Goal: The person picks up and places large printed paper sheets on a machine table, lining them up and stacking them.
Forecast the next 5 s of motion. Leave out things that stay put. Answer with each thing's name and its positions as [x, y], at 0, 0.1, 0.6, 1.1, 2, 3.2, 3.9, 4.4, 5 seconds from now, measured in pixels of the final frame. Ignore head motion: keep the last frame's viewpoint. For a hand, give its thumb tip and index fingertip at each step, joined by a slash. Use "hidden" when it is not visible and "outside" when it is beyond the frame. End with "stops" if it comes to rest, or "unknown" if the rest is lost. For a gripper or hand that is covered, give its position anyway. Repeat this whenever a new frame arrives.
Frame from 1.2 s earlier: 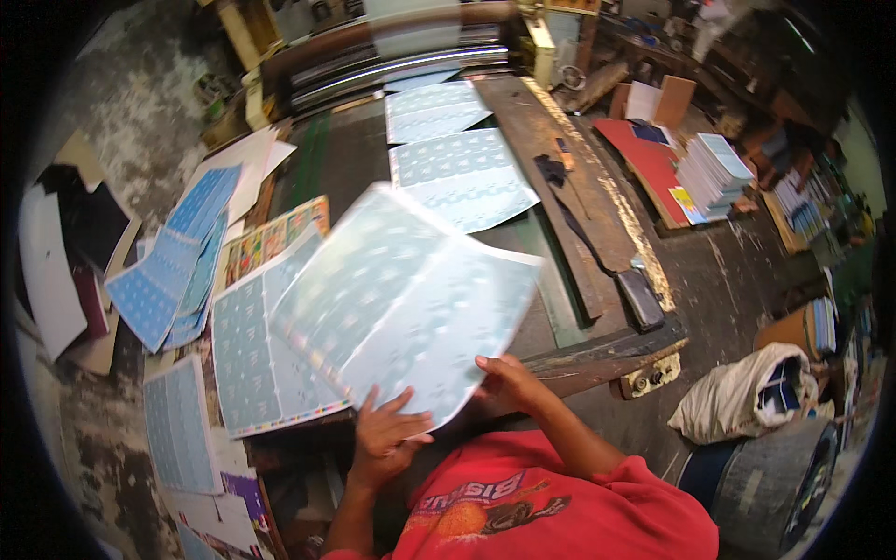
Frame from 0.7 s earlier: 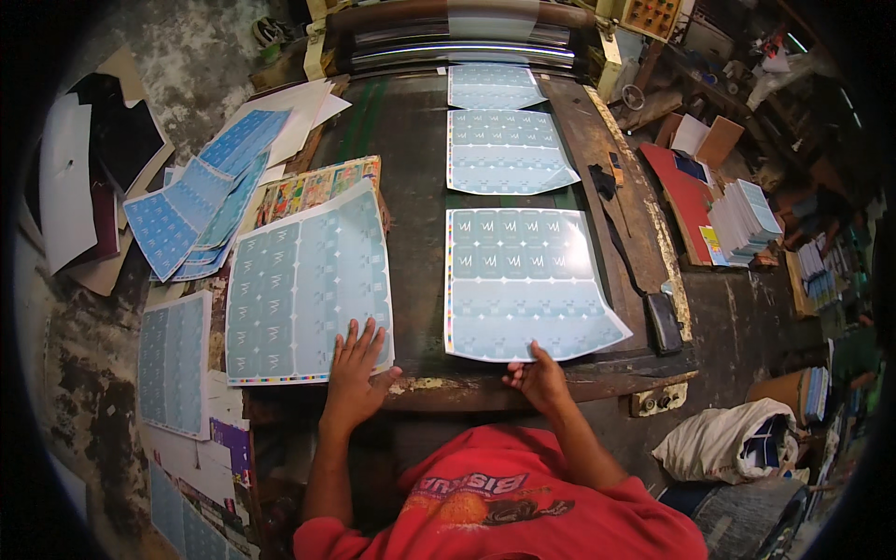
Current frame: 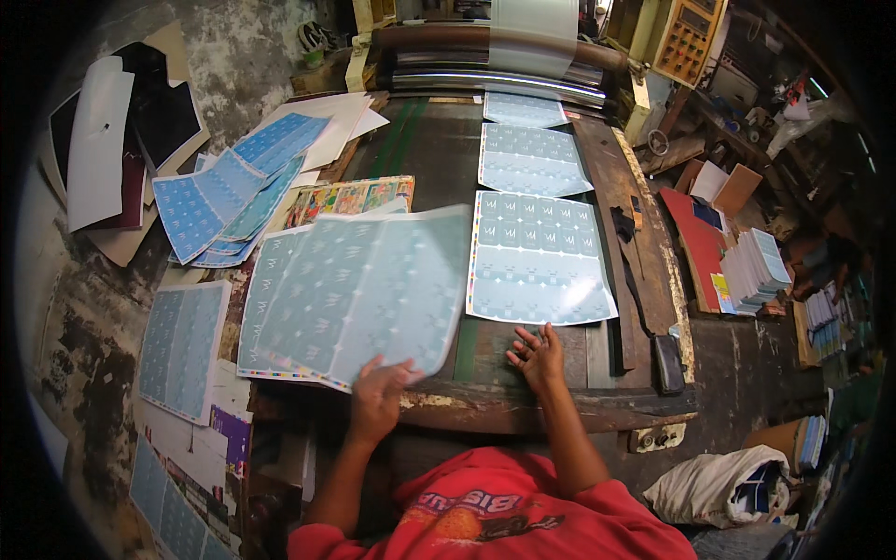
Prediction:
light blue printed sheet: [536, 259] [526, 113] stops
light blue printed sheet: [367, 294] [426, 291] [536, 370] [549, 324] [531, 252] [527, 184] stops
light blue printed sheet: [266, 301] [266, 301] [266, 301] [266, 301] [266, 301] [342, 324] [549, 293] [530, 243] [530, 243]
light blue printed sheet: hidden hidden hidden hidden hidden [316, 303] [316, 303] [371, 277] [531, 368]
left hand: [404, 375]/[413, 371] [434, 405]/[443, 397] [420, 391]/[396, 340] [457, 288]/[438, 257] [477, 289]/[455, 243] [446, 406]/[445, 403] [409, 379]/[401, 350] [397, 358]/[404, 354] [407, 381]/[399, 349]
right hand: [549, 325]/[528, 327] [544, 343]/[521, 341] [536, 439]/[522, 442] [555, 396]/[529, 407] [561, 340]/[546, 336] [528, 365]/[506, 364] [544, 353]/[525, 361] [551, 313]/[528, 313] [535, 435]/[518, 439]

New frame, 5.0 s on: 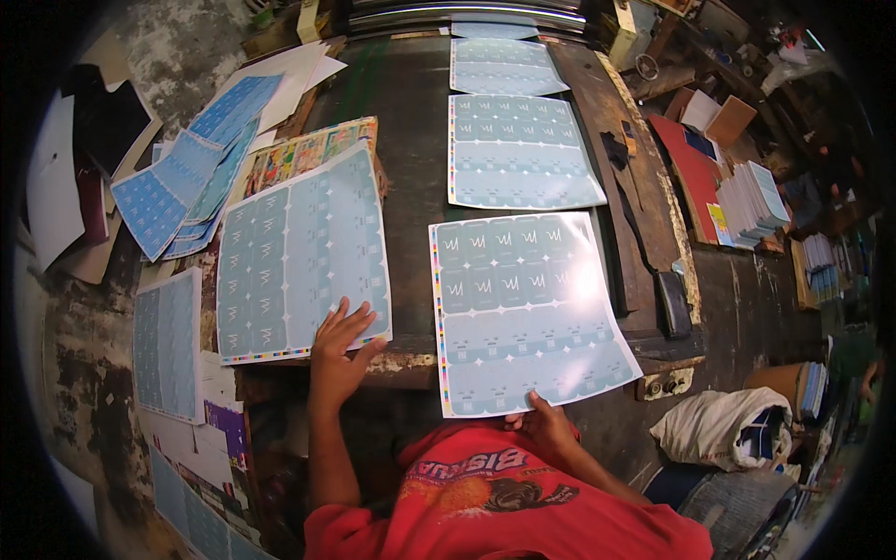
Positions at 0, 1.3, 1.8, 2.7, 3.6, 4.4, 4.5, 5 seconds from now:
light blue printed sheet: [525, 311] [519, 92] [492, 25] [492, 25] [492, 25] [492, 25] [492, 25] hidden
light blue printed sheet: [301, 262] [533, 192] [508, 135] stops
light blue printed sheet: hidden [297, 232] [297, 232] [508, 276] [519, 146] stops
light blue printed sheet: hidden hidden hidden [296, 271] [398, 252] [535, 315] [535, 306] [526, 248]
light blue printed sheet: hidden hidden hidden hidden [255, 259] [314, 249] stops
left hand: [387, 347]/[373, 314] [472, 105]/[455, 101] [409, 372]/[366, 302] [421, 371]/[394, 319] [409, 375]/[415, 364] [396, 335]/[379, 315] [393, 334]/[379, 314] [381, 334]/[386, 325]
right hand: [534, 389]/[517, 393] [540, 293]/[520, 298] [595, 289]/[502, 246] [504, 352]/[492, 360] [525, 302]/[499, 313] [535, 399]/[516, 407] [537, 388]/[516, 397] [553, 343]/[534, 338]

